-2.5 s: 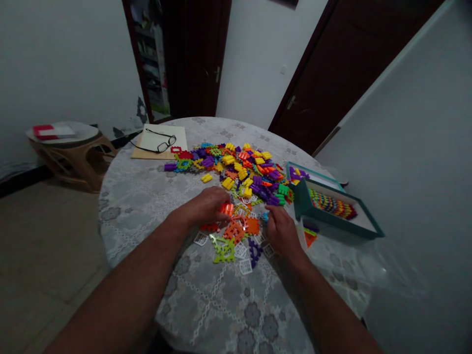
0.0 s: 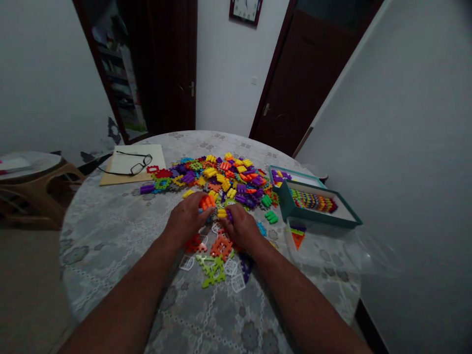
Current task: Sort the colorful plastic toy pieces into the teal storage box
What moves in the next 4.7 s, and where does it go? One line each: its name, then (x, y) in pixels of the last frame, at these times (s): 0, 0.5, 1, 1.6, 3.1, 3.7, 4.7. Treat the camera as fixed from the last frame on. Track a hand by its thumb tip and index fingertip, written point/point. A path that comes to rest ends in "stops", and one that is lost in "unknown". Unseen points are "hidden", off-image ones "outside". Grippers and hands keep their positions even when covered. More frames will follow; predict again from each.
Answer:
orange ridged block: (208, 203) (232, 217) (273, 189) (300, 171) hidden hidden hidden
yellow ridged block: (221, 213) (236, 205) hidden hidden hidden hidden hidden
purple square tile: hidden hidden hidden hidden (248, 207) (244, 239) (225, 220)
left hand: (211, 208)/(210, 198) (230, 223)/(233, 209) (219, 208)/(218, 199) (201, 201)/(200, 197) (209, 205)/(211, 206) (212, 207)/(213, 209) (232, 226)/(235, 219)
right hand: (224, 219)/(224, 212) (235, 205)/(227, 209) unknown

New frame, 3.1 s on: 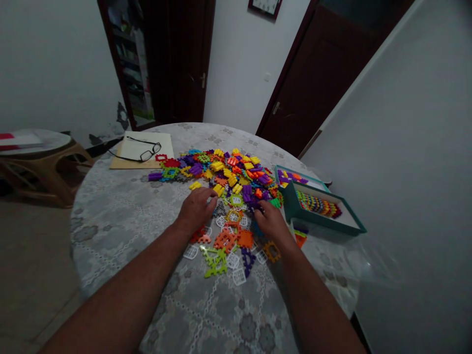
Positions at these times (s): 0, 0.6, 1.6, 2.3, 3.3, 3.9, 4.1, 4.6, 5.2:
purple square tile: (253, 204) (248, 235) (231, 215) (233, 212) (231, 212) (232, 209) (233, 210) (236, 213) (234, 214)
purple square tile with white insert: hidden hidden (245, 245) (244, 245) (235, 222) (235, 213) (237, 212) (239, 215) (236, 217)
left hand: (216, 198)/(217, 199) (218, 200)/(218, 202) (238, 220)/(241, 214) (231, 210)/(233, 207) (227, 209)/(230, 201) (230, 207)/(228, 205) (231, 210)/(230, 207) (236, 211)/(235, 207) (235, 214)/(235, 210)
right hand: (258, 212)/(254, 209) (252, 222)/(256, 226) (241, 218)/(238, 217) (249, 243)/(249, 239) (243, 218)/(240, 217) (242, 223)/(243, 226) (246, 214)/(247, 215) (243, 215)/(240, 214) (235, 218)/(236, 214)

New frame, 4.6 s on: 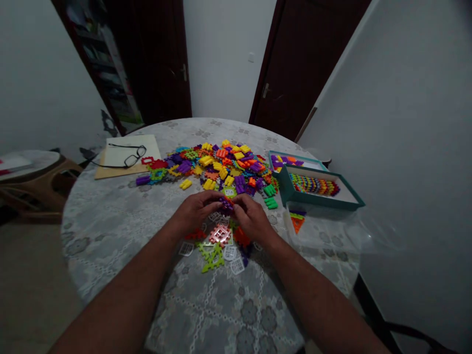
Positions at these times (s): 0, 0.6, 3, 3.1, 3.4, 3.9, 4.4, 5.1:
solid orange square tile: (242, 237) (242, 237) (242, 237) (242, 237) (242, 237) (242, 227) (229, 227) (204, 186)
orange square tile with white insert: (220, 234) (220, 234) (220, 234) (220, 234) (220, 234) (222, 233) (224, 225) (202, 185)
left hand: (225, 204)/(225, 200) (225, 207)/(226, 203) (212, 195)/(211, 196) (211, 195)/(211, 197) (217, 210)/(219, 206) (218, 240)/(228, 221) (224, 223)/(226, 223) (202, 191)/(203, 179)
right hand: (234, 207)/(231, 206) (226, 211)/(227, 207) (312, 182)/(314, 185) (311, 179)/(310, 180) (252, 228)/(248, 217) (240, 231)/(239, 218) (229, 238)/(223, 215) (233, 224)/(227, 216)

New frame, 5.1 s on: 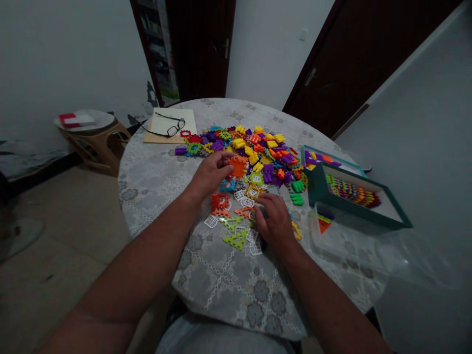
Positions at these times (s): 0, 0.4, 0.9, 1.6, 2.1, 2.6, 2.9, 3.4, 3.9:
solid orange square tile: (237, 166) (223, 157) (236, 169) (252, 197) (250, 200) (249, 199) (248, 200) (253, 198) (256, 197)
orange square tile with white insert: (237, 164) (222, 156) (235, 168) (251, 196) (249, 199) (248, 197) (248, 199) (253, 196) (257, 194)
left hand: (235, 170)/(236, 160) (222, 158)/(220, 151) (233, 171)/(234, 164) (246, 195)/(255, 192) (242, 198)/(253, 194) (246, 195)/(254, 194) (248, 193)/(255, 193) (248, 192)/(256, 191) (256, 193)/(255, 193)
right hand: (258, 208)/(254, 200) (264, 205)/(259, 195) (257, 200)/(254, 199) (264, 198)/(260, 200) (260, 201)/(252, 200) (255, 199)/(251, 198) (253, 201)/(252, 192) (257, 201)/(255, 187) (257, 196)/(257, 194)

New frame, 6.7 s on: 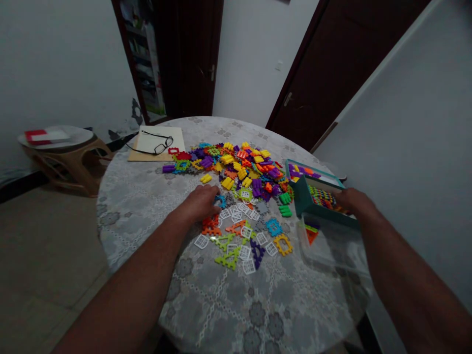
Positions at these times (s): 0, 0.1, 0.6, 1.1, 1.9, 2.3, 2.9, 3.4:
blue square tile with white insert: (221, 201) (221, 202) (225, 192) (238, 197) (232, 192) (238, 195) (239, 204) (232, 192)
blue square frame tile: (274, 227) (274, 227) (274, 227) (274, 227) (271, 224) (269, 217) (238, 211) (233, 195)
gray square tile: (261, 207) (261, 207) (260, 205) (241, 206) (237, 199) (241, 201) hidden hidden
left hand: (218, 210)/(220, 198) (219, 209)/(222, 197) (229, 198)/(229, 187) (240, 201)/(238, 201) (241, 202)/(234, 197) (246, 204)/(237, 202) (240, 208)/(241, 206) (237, 197)/(235, 192)
right hand: (328, 190)/(333, 198) (321, 189)/(324, 196) (259, 211)/(262, 203) (249, 212)/(243, 203) (278, 233)/(274, 221) (272, 224)/(272, 210) (244, 223)/(236, 201) (270, 231)/(262, 213)

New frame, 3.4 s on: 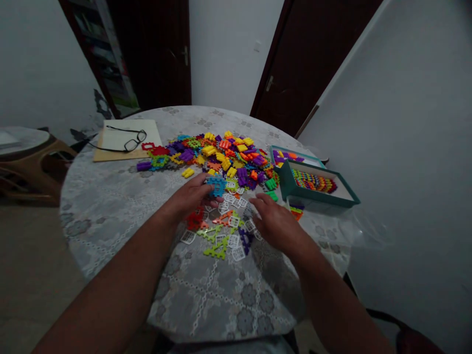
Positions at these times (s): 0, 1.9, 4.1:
blue square tile with white insert: (215, 184) (226, 199) hidden
blue square frame tile: (216, 187) (226, 201) hidden
left hand: (220, 188)/(218, 184) (230, 206)/(231, 188) (199, 176)/(199, 175)
right hand: (257, 218)/(248, 202) (224, 206)/(225, 197) unknown

